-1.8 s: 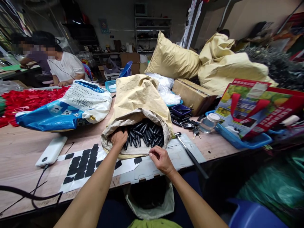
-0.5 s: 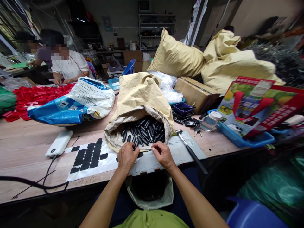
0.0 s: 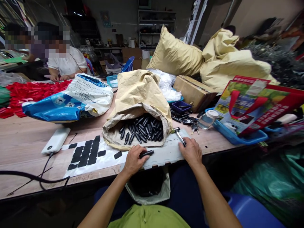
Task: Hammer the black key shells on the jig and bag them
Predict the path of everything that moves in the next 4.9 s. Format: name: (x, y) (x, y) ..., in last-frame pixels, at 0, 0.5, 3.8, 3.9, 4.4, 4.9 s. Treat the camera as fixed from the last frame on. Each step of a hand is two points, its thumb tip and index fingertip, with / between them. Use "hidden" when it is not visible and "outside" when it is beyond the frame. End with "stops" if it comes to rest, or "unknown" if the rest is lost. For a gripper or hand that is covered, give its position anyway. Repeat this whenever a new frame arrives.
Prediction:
small mallet with black handle: (187, 148) (178, 152) (191, 152) stops
right hand: (182, 142)/(183, 139) (174, 151)/(176, 145) unknown

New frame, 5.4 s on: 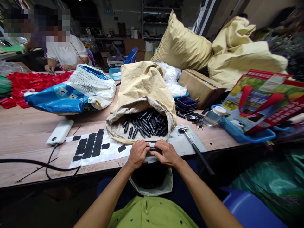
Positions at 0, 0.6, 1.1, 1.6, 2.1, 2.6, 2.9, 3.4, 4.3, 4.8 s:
small mallet with black handle: (196, 149) (196, 149) (196, 149) (196, 149) (196, 149) (196, 149) (196, 148) (170, 159) (178, 152) (187, 140)
black key shell: (152, 149) (155, 157) hidden hidden hidden hidden hidden hidden hidden hidden
black key shell: (131, 132) (131, 132) (131, 132) (131, 131) (139, 135) (149, 147) (150, 147) (149, 147) stops
left hand: (149, 146)/(149, 149) (155, 157)/(155, 156) (155, 181)/(157, 177) (130, 128)/(130, 130) (142, 136)/(141, 133) (151, 149)/(151, 145) (151, 149)/(151, 145) (151, 149)/(151, 145) (151, 148)/(151, 145) (147, 141)/(146, 149)
right hand: (151, 152)/(154, 151) (162, 143)/(160, 141) (161, 142)/(161, 144) (161, 141)/(161, 144) (161, 141)/(162, 144) (175, 134)/(174, 139) (189, 139)/(192, 139) (166, 151)/(162, 150) (174, 147)/(170, 141) (183, 132)/(181, 127)

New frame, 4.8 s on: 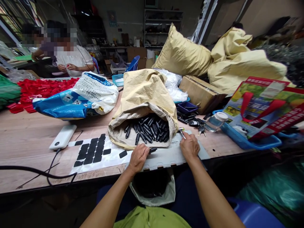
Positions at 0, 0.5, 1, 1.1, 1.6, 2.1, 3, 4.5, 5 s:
small mallet with black handle: (190, 146) (190, 148) (190, 149) (190, 149) (190, 149) (190, 149) (197, 149) (162, 164) (183, 150)
black key shell: (151, 151) (151, 150) (159, 188) (158, 191) hidden hidden hidden hidden hidden
black key shell: hidden hidden hidden hidden (128, 127) (140, 134) (149, 153) stops
left hand: (149, 147)/(148, 155) (148, 148)/(150, 154) (157, 190)/(158, 188) (155, 193)/(156, 190) (127, 125)/(127, 125) (140, 137)/(140, 135) (149, 155)/(149, 152) (146, 156)/(147, 153) (147, 156)/(147, 152)
right hand: (185, 138)/(183, 133) (182, 136)/(182, 131) (181, 136)/(182, 132) (181, 136)/(182, 132) (182, 136)/(182, 132) (181, 136)/(182, 133) (191, 141)/(191, 137) (156, 156)/(152, 148) (178, 143)/(175, 135)

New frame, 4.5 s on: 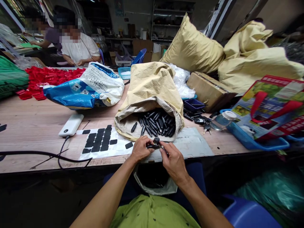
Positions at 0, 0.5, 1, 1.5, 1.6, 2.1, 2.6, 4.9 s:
small mallet with black handle: (169, 156) (189, 145) (195, 145) stops
right hand: (162, 149)/(158, 142) (184, 138)/(182, 131) (190, 137)/(189, 131) stops

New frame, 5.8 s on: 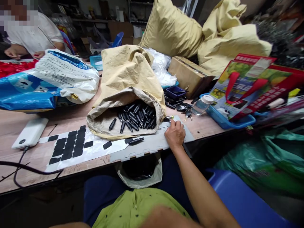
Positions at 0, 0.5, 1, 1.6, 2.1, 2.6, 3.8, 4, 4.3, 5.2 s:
small mallet with black handle: (178, 136) (180, 135) (178, 135) (178, 136) (179, 135) (164, 145) (180, 133) (185, 132) (181, 131) (180, 133)
black key shell: (136, 141) (138, 141) (146, 177) hidden hidden hidden hidden hidden hidden hidden
black key shell: (113, 124) (113, 124) (113, 124) (115, 124) (139, 140) (139, 140) (139, 140) (138, 140) (138, 140) (146, 173)
right hand: (173, 127)/(173, 121) (172, 126)/(173, 121) (172, 127)/(173, 121) (172, 127)/(173, 121) (173, 126)/(173, 120) (156, 136)/(154, 130) (174, 126)/(172, 120) (181, 125)/(180, 119) (176, 124)/(176, 119) (175, 124)/(175, 120)

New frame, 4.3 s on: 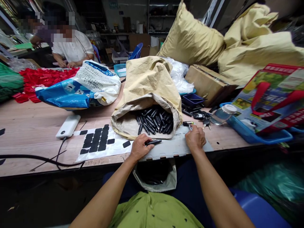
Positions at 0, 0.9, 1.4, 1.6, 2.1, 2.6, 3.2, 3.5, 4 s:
small mallet with black handle: (196, 139) (195, 141) (195, 141) (195, 142) (203, 135) (169, 152) (173, 153) (201, 138) (193, 138)
black key shell: (153, 142) (160, 175) hidden hidden hidden hidden hidden hidden hidden
black key shell: (140, 129) (140, 129) (141, 127) (149, 134) (153, 143) stops
left hand: (152, 145)/(152, 142) (161, 173)/(163, 168) (141, 129)/(139, 129) (148, 137)/(148, 134) (154, 145)/(152, 142) stops
right hand: (191, 131)/(191, 126) (190, 131)/(191, 127) (191, 131)/(191, 127) (191, 131)/(191, 127) (199, 129)/(199, 124) (161, 146)/(157, 138) (167, 145)/(163, 138) (195, 131)/(194, 123) (187, 128)/(187, 124)

